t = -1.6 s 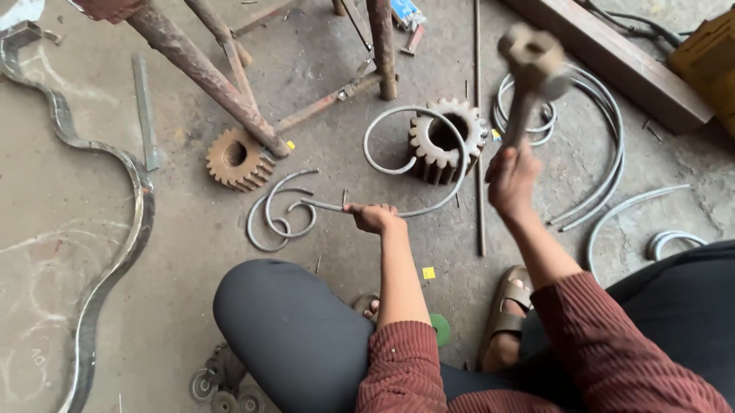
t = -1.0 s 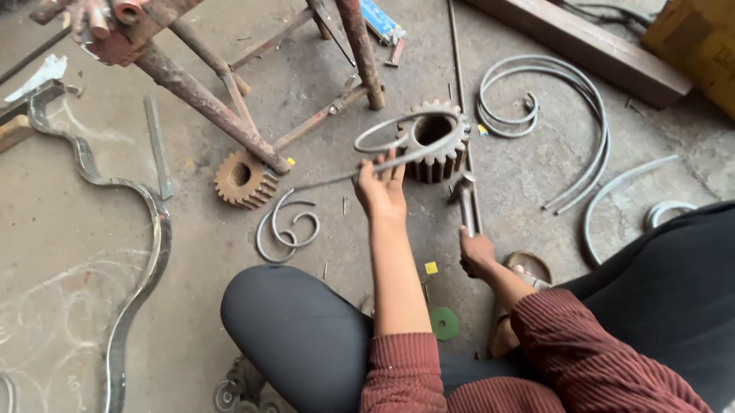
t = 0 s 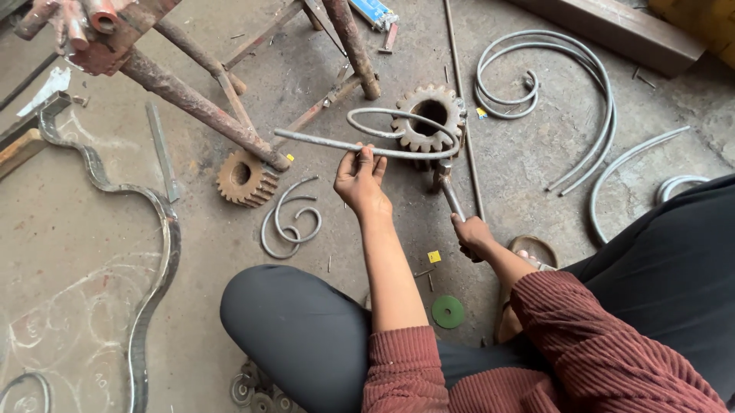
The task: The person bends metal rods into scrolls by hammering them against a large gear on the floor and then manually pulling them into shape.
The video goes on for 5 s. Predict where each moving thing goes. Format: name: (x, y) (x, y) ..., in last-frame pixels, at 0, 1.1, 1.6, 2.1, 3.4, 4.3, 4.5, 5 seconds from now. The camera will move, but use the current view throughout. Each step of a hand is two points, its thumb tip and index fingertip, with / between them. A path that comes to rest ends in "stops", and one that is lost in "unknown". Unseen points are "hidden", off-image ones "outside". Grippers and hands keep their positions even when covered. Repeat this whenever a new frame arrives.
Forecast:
curled steel scroll rod: (418, 155) (422, 144) (416, 158) (423, 195) (424, 186) (422, 148) (423, 150) (427, 143)
metal-handled hammer: (450, 196) (448, 196) (447, 197) (482, 135) (486, 153) (433, 208) stops
left hand: (366, 149)/(363, 144) (376, 140)/(376, 137) (350, 153)/(359, 149) (332, 207)/(353, 211) (341, 198)/(357, 200) (382, 147)/(378, 140) (373, 148)/(374, 139) (379, 146)/(363, 131)
right hand: (453, 213)/(463, 238) (451, 215)/(461, 238) (451, 217)/(461, 240) (480, 161)/(479, 180) (477, 186)/(489, 197) (441, 218)/(450, 235) stops

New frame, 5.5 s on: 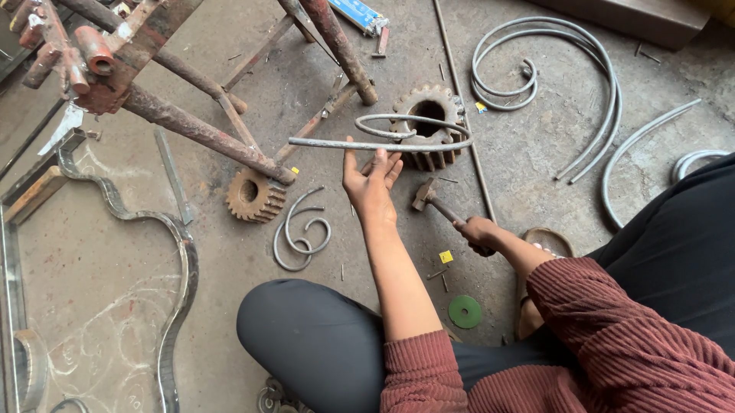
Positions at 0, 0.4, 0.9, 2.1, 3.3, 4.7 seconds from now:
curled steel scroll rod: (430, 148) (418, 167) (418, 180) (431, 141) (442, 189) (443, 112)
metal-handled hammer: (442, 210) (454, 228) stops
left hand: (382, 152)/(351, 139) (360, 161)/(350, 156) (351, 178)/(349, 173) (361, 168)/(359, 162) (360, 174)/(353, 169) (421, 137)/(413, 113)
right hand: (453, 222)/(467, 238) (469, 160)/(452, 172) (460, 148)/(453, 148) (473, 122)/(470, 132) (463, 163)/(460, 172) (456, 169)/(457, 171)

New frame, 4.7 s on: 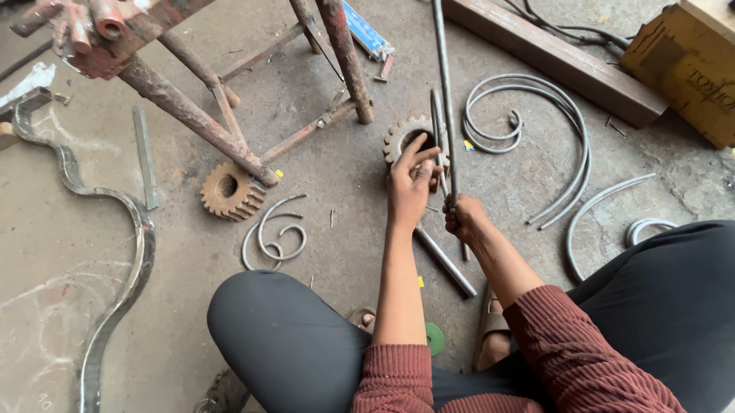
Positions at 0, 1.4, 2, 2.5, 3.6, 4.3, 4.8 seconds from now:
curled steel scroll rod: (450, 143) (436, 145) (433, 147) (431, 150) (432, 164) (433, 171) (433, 173)
left hand: (434, 161)/(429, 137) (424, 167)/(415, 141) (420, 167)/(413, 143) (403, 166)/(401, 150) (373, 179)/(372, 175) stops
right hand: (449, 199)/(450, 202) (435, 209)/(433, 211) (435, 208)/(434, 211) (437, 209)/(436, 211) (463, 157)/(473, 139) (469, 164)/(474, 146) (470, 168)/(476, 151)

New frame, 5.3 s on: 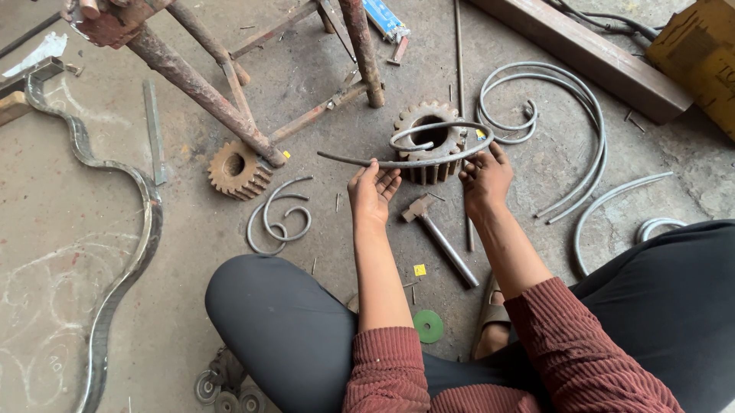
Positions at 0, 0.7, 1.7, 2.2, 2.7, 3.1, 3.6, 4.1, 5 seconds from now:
curled steel scroll rod: (442, 159) (441, 151) (443, 203) (451, 201) (454, 197) (448, 188) (455, 189) (458, 187) (466, 186)
metal-handled hammer: (442, 239) (442, 239) (442, 254) (437, 236) (481, 112) (407, 94) outside (334, 24) (246, 8)
left hand: (375, 163)/(381, 163) (375, 162)/(382, 156) (367, 193)/(369, 186) (371, 191)/(370, 182) (371, 187)/(374, 181) (364, 182)/(366, 175) (368, 175)/(372, 169) (368, 172)/(375, 167) (372, 169)/(378, 165)
right hand: (480, 157)/(488, 141) (481, 152)/(489, 134) (431, 238)/(435, 232) (454, 253)/(460, 245) (545, 152)/(528, 168) (461, 123)/(477, 139) (556, 50)/(549, 39) (469, 97)/(466, 126) (463, 76)/(465, 71)

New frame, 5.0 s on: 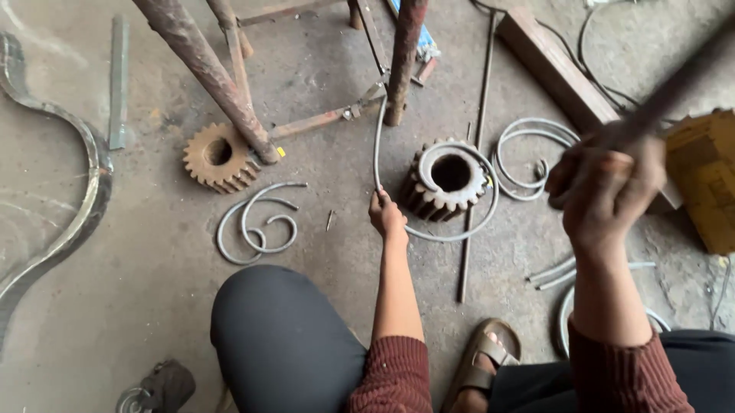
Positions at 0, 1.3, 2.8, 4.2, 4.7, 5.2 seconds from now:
curled steel scroll rod: (473, 231) (467, 223) (460, 202) (462, 201) (468, 211) (441, 106)
metal-handled hammer: (672, 92) (531, 126) (405, 298) (405, 301) (405, 305) (398, 311)
left hand: (381, 187)/(387, 183) (380, 183)/(383, 178) (403, 187)/(403, 179) (407, 199)/(365, 167) (419, 200)/(411, 188) (414, 174)/(410, 171)
right hand: (617, 169)/(591, 153) (505, 196)/(492, 206) (400, 305)/(401, 319) (400, 313)/(400, 328) (399, 315)/(400, 330) (393, 326)/(390, 339)

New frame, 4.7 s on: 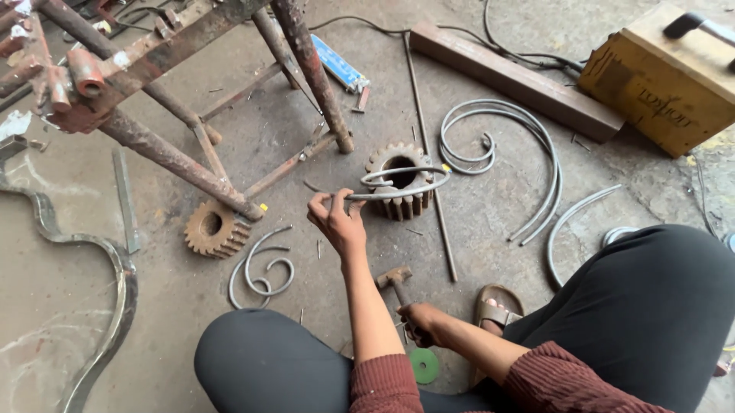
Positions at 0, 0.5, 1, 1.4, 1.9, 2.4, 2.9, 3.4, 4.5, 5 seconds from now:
curled steel scroll rod: (404, 193) (352, 119) (367, 192) (372, 194) (383, 191) (387, 191) stops
metal-handled hammer: (402, 297) (397, 305) (406, 309) (374, 278) (381, 277) (382, 275) stops
left hand: (361, 200)/(347, 192) (354, 181)/(351, 180) (383, 189)/(384, 190) (393, 190)/(393, 190) (406, 192)/(409, 190) (412, 190)/(417, 186) (412, 190)/(417, 186) (414, 189)/(420, 185) (422, 191)/(425, 183) (424, 191)/(425, 184)

